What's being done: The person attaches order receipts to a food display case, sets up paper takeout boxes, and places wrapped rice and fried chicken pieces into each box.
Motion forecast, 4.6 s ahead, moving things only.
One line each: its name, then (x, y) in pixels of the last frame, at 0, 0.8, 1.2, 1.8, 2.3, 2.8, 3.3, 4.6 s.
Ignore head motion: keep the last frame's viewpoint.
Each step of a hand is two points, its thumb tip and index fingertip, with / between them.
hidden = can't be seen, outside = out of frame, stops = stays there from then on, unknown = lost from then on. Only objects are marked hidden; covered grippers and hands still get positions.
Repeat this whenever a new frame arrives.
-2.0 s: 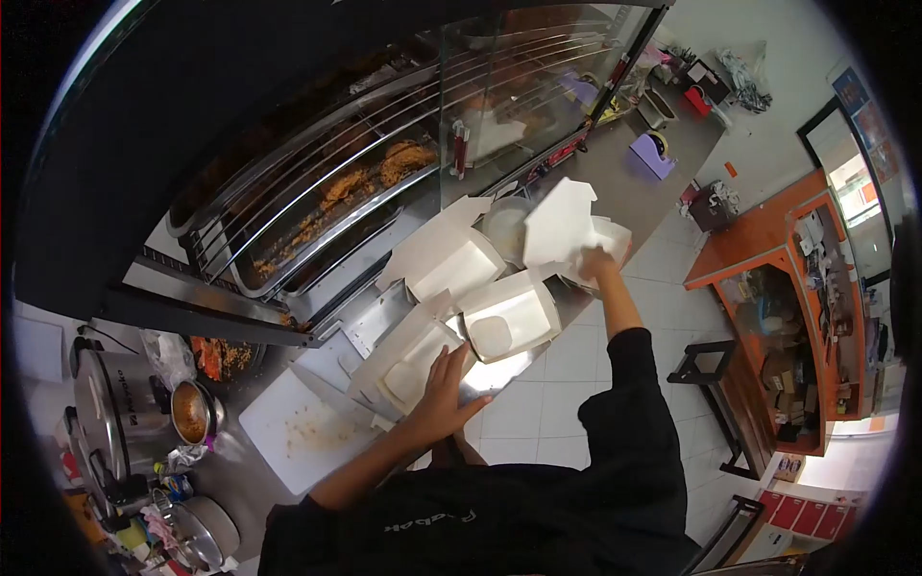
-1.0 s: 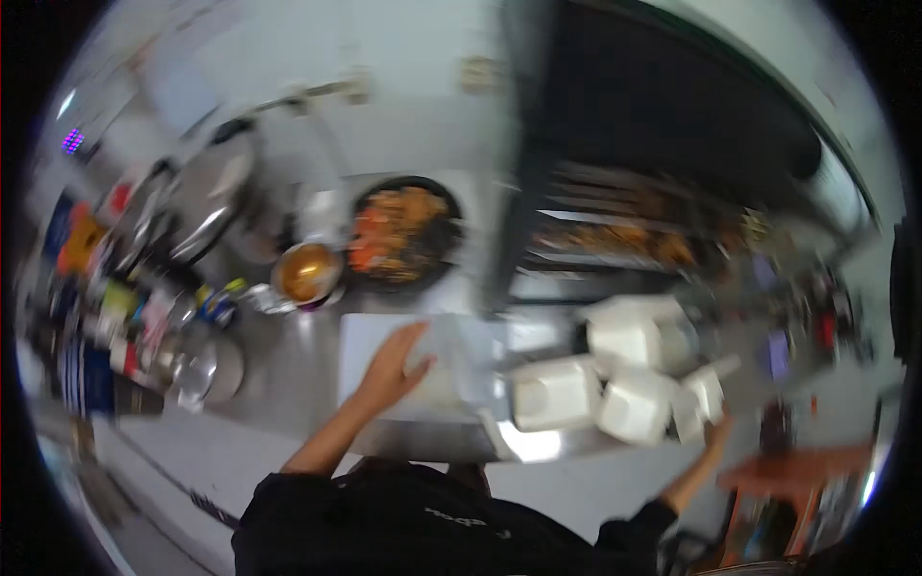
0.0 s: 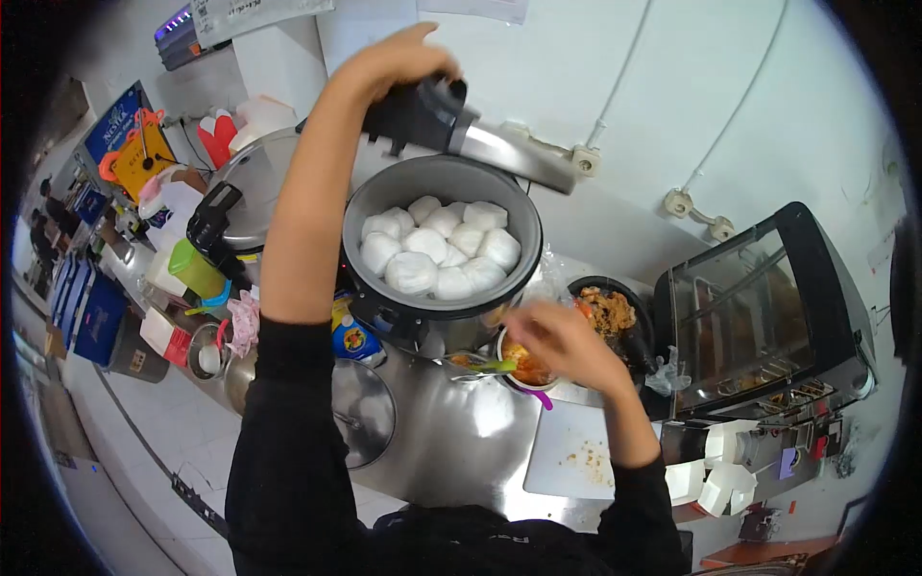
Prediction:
steel rice cooker lid: (483, 141) (472, 166) (461, 225) stops
wrapped rice ball: (411, 272) (461, 273) (734, 480) (715, 447) hidden hidden hidden hidden
left hand: (452, 72)/(431, 30) (424, 108)/(425, 63) (401, 251)/(370, 217) (663, 392)/(657, 383) (674, 380)/(670, 374) (703, 465)/(704, 450) (703, 507)/(714, 501) (698, 471)/(709, 454)
right hand: (519, 336)/(512, 322) (458, 292)/(468, 262) (718, 500)/(726, 467) (714, 444)/(712, 444) (744, 456)/(739, 452) (697, 467)/(704, 458) (720, 483)/(712, 463) (766, 410)/(775, 393)

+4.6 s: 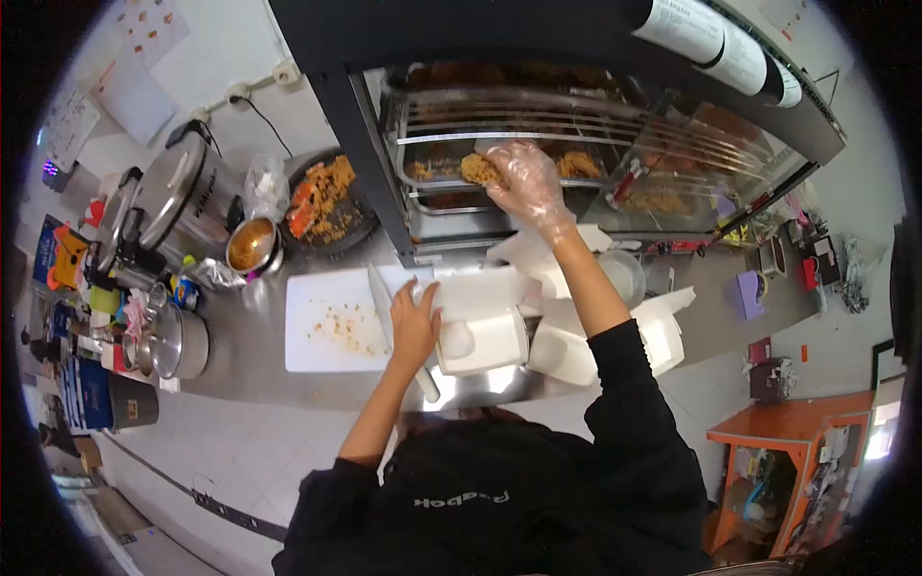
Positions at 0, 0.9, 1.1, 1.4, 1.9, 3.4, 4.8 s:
fried chicken piece: (480, 170) (491, 343) stops
fried chicken piece: hidden hidden (507, 149) (517, 181) (559, 276) (569, 282) (569, 282)
fried chicken piece: hidden hidden hidden hidden hidden (509, 166) (586, 357)
metal food tray: (501, 163) (501, 163) (501, 163) (501, 163) (501, 163) (501, 163) (489, 179)
left hand: (438, 312)/(435, 283) (429, 334)/(422, 328) (456, 324)/(447, 314) (558, 315)/(556, 285) (546, 365)/(563, 333) (514, 281)/(499, 258) (452, 231)/(464, 238)
right hand: (492, 184)/(484, 150) (522, 130)/(530, 110) (505, 162)/(510, 140) (536, 210)/(521, 199) (563, 288)/(564, 282) (528, 156)/(519, 148) (458, 138)/(479, 124)

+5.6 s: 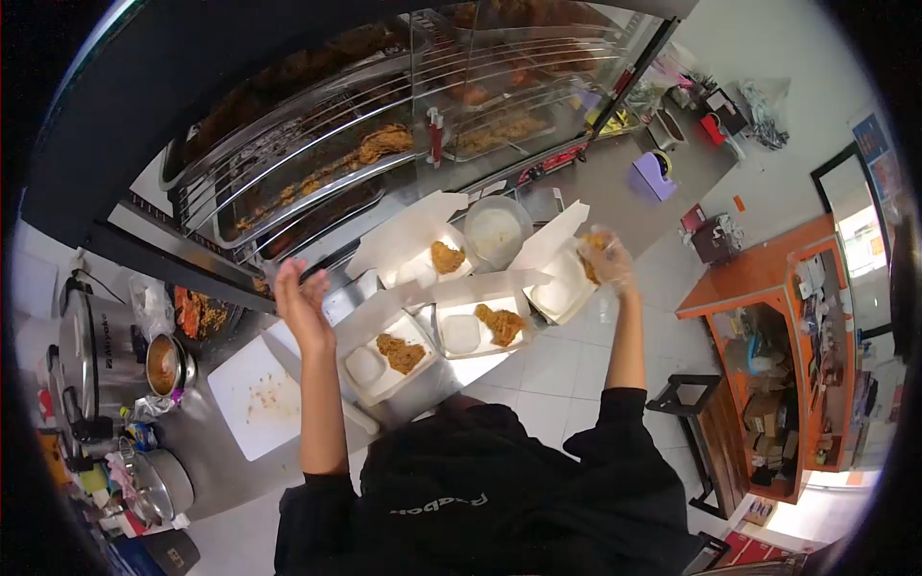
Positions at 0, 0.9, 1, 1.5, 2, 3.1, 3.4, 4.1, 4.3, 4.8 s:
white paper takeout box: (386, 354) (386, 354) (386, 354) (386, 354) (365, 361) (377, 357) stops
fried chicken piece: (594, 253) (566, 264) stops
black stone pestle: hidden (210, 265) (206, 271) (290, 369) (366, 359) (400, 335) (516, 312) (505, 306) (489, 327) (512, 309)
left hand: (288, 268)/(292, 257) (303, 424)/(305, 417) (285, 434)/(288, 426) (309, 419)/(311, 409) (358, 395)/(341, 365) (364, 384)/(352, 364) (459, 372)/(453, 360) (460, 368)/(450, 373) (460, 366)/(450, 369) (468, 358)/(460, 358)
right hand: (582, 246)/(590, 239) (213, 287)/(205, 265) (212, 289)/(205, 264) (289, 396)/(294, 350) (368, 373)/(373, 338) (406, 357)/(404, 317) (523, 335)/(522, 298) (515, 325)/(512, 296) (497, 330)/(494, 309) (526, 324)/(510, 290)

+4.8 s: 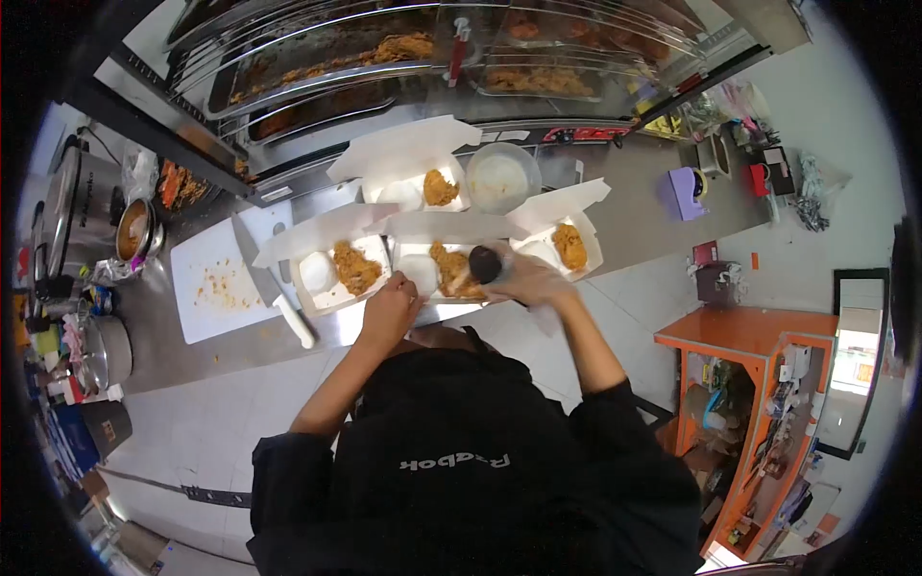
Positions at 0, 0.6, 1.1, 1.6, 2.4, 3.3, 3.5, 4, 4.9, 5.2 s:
white paper takeout box: (559, 242) (548, 244) (547, 242) (545, 237) (548, 236) (556, 220) (531, 230) stops
black stone pestle: (486, 265) (582, 233) (582, 232) (562, 238) (581, 229) (598, 213) (561, 166) (426, 148) (424, 195) (364, 176)
left hand: (421, 300)/(413, 297) (515, 286)/(529, 268) (516, 282)/(525, 267) (515, 278)/(518, 267) (513, 278)/(516, 267) (534, 264)/(542, 242) (512, 215)/(495, 191) (524, 276)/(516, 234) (519, 288)/(508, 248) (415, 320)/(416, 285)
right hand: (494, 286)/(491, 244) (580, 249)/(587, 221) (574, 261)/(580, 235) (574, 241)/(571, 215) (589, 248)/(588, 217) (611, 238)/(598, 195) (578, 201)/(552, 140) (444, 161)/(429, 130) (438, 204)/(431, 177) (376, 217)/(356, 152)

